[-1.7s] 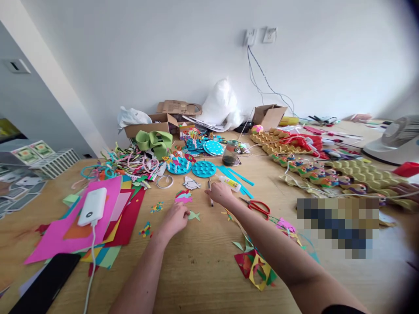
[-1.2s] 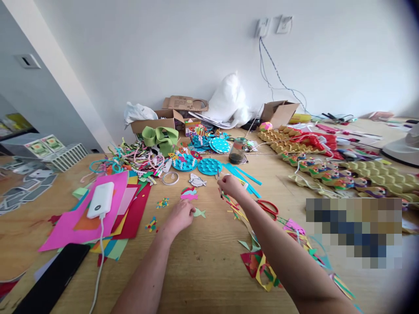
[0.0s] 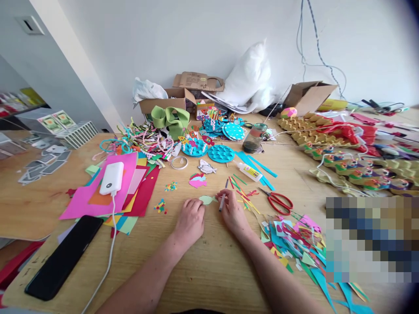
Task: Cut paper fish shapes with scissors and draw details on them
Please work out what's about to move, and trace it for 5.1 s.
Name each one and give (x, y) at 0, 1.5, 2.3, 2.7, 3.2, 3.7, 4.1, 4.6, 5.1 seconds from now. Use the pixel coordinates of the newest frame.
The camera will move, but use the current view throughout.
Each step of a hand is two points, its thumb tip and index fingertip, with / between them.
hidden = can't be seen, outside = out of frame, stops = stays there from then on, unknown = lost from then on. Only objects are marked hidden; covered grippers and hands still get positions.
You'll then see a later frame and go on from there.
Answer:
white pen with black tip: (224, 195) (219, 192) (221, 195) (230, 193) (237, 193) (231, 193) (222, 195) stops
left hand: (201, 214)/(207, 211) (212, 222)/(212, 210) (208, 217)/(208, 204) stops
right hand: (220, 199)/(219, 196) (215, 189)/(217, 193) (212, 192)/(214, 195) (222, 188)/(223, 191) (227, 188)/(228, 189) (219, 189)/(221, 192) (210, 193)/(213, 198) (209, 193)/(212, 199) (213, 191)/(216, 196)

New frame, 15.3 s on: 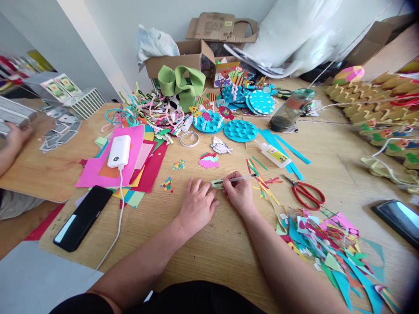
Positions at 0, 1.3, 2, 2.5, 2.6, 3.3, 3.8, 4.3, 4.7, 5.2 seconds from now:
white pen with black tip: (236, 179) (235, 179) (235, 180) (235, 180) (235, 180) (235, 179) (243, 179) (244, 179) (240, 178) (244, 179)

